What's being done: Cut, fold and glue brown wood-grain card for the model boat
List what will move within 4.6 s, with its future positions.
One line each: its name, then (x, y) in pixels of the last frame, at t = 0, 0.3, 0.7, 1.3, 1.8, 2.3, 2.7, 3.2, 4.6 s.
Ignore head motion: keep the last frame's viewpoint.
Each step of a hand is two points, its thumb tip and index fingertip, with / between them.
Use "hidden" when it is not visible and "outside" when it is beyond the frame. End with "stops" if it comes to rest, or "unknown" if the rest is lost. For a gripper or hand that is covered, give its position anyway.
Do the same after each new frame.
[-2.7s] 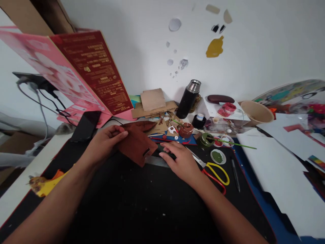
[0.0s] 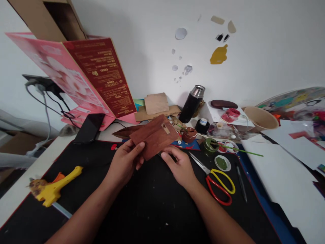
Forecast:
brown wood-grain card: (154, 137) (156, 138) (165, 144) (163, 144) (164, 144) (163, 144) (164, 144) (164, 144) (169, 148)
left hand: (148, 143)/(145, 141) (151, 145)/(148, 143) (159, 154)/(158, 153) (158, 156)/(155, 157) (162, 157)/(157, 158) (161, 157)/(157, 161) (161, 155)/(157, 159) (158, 152)/(155, 155) (162, 157)/(159, 158)
right hand: (161, 153)/(159, 153) (160, 155)/(157, 158) (163, 152)/(161, 160) (165, 152)/(159, 154) (162, 153)/(161, 159) (161, 154)/(160, 159) (161, 154)/(160, 158) (161, 154)/(160, 159) (163, 152)/(162, 150)

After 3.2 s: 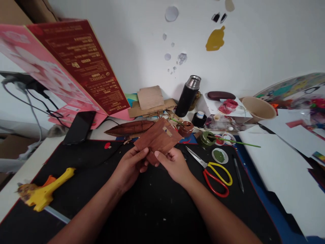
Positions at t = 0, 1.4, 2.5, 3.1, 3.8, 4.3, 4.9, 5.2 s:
brown wood-grain card: (158, 140) (163, 144) (152, 139) (151, 162) (152, 172) stops
left hand: (152, 149)/(150, 152) (156, 155)/(154, 155) (143, 146)/(144, 145) (147, 156)/(150, 151) (151, 160)/(152, 159) (151, 161)/(153, 161) (151, 160)/(153, 159) (150, 159)/(149, 162)
right hand: (155, 152)/(155, 156) (158, 149)/(157, 146) (158, 154)/(150, 154) (162, 147)/(156, 147) (150, 165)/(157, 168) (151, 164)/(155, 167) stops

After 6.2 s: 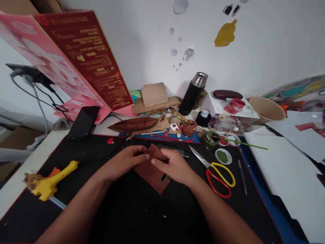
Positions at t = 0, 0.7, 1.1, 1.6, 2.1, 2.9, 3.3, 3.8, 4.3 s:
left hand: (152, 156)/(150, 161) (152, 153)/(148, 160) (152, 157)/(150, 146) (151, 152)/(150, 147) (151, 151)/(151, 149) (150, 153)/(152, 150) (151, 153)/(153, 151) (150, 151)/(152, 151) (150, 150)/(150, 146)
right hand: (152, 161)/(157, 165) (152, 158)/(155, 162) (154, 154)/(157, 160) (153, 154)/(156, 159) (154, 153)/(156, 159) (155, 154)/(155, 158) (155, 155)/(154, 159) (154, 155)/(157, 161) (156, 153)/(158, 159)

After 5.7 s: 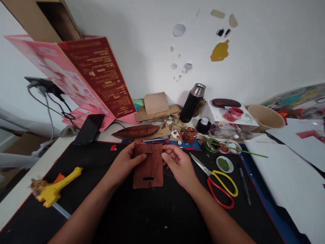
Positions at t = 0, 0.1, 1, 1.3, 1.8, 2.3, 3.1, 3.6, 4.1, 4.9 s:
brown wood-grain card: (148, 165) (149, 166) (154, 169) (156, 170) (154, 171) (155, 172) (155, 175) (157, 174) stops
left hand: (149, 155)/(147, 147) (149, 155)/(148, 147) (150, 154)/(149, 152) (151, 154)/(149, 155) (152, 154)/(149, 151) (153, 154)/(151, 151) (154, 158)/(152, 154) (156, 157)/(153, 149) (154, 153)/(150, 159) (154, 158)/(153, 155)
right hand: (162, 154)/(162, 149) (161, 155)/(161, 149) (160, 155)/(157, 158) (160, 155)/(158, 159) (159, 157)/(158, 160) (159, 157)/(156, 160) (155, 161)/(153, 165) (157, 158)/(156, 163) (160, 154)/(157, 158) (159, 157)/(156, 162)

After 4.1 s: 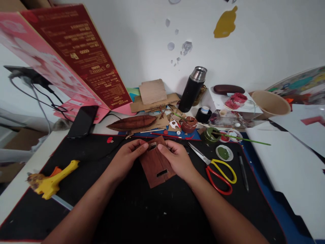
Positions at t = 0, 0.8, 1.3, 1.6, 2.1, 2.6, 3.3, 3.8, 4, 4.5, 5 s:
brown wood-grain card: (156, 162) (156, 164) (154, 163) (155, 164) (154, 163) (153, 160) (129, 170) (126, 188) (128, 189) (131, 192) (115, 205)
dark green utility knife: (181, 149) (181, 149) (181, 149) (181, 149) (181, 149) (181, 149) (181, 149) (181, 149) (161, 149) (163, 150) (160, 166)
left hand: (151, 144)/(148, 150) (152, 149)/(150, 145) (148, 147)/(152, 148) (149, 148)/(152, 150) (149, 145)/(147, 137) (148, 146)/(146, 146) (134, 152)/(133, 142) (131, 169)/(136, 160) (133, 171)/(138, 163) (136, 173)/(143, 166) (121, 185)/(132, 176)
right hand: (157, 145)/(154, 149) (156, 147)/(154, 153) (153, 149)/(155, 157) (154, 149)/(155, 157) (155, 149)/(152, 151) (156, 148)/(153, 152) (153, 153)/(152, 152) (161, 162)/(158, 151) (163, 156)/(159, 147) (165, 150)/(162, 146) (156, 173)/(152, 160)

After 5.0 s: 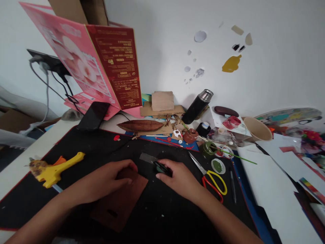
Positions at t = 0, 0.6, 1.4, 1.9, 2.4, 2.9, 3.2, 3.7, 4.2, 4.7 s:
brown wood-grain card: (121, 200) (151, 180) (155, 178) (153, 177) (152, 178) (151, 175) (150, 168) (156, 165) (156, 165) (153, 168)
dark green utility knife: (165, 169) (171, 152) (179, 179) (180, 176) (180, 172) (175, 182) (172, 176) (160, 177) (161, 171) (173, 160)
short metal ruler: (156, 162) (161, 151) stops
left hand: (128, 181)/(138, 175) (152, 166)/(157, 159) (152, 182)/(156, 175) (159, 198)/(160, 174) (152, 200)/(159, 178) (142, 191)/(151, 175) (146, 176)/(148, 159) (153, 169)/(151, 169) (152, 162)/(147, 162) (146, 173)/(153, 168)
right hand: (158, 175)/(156, 163) (165, 150)/(164, 143) (173, 161)/(163, 164) (173, 162)/(164, 159) (176, 164)/(163, 159) (169, 171)/(159, 169) (166, 169)/(155, 168) (152, 188)/(149, 187) (157, 180)/(149, 169) (172, 166)/(167, 156)

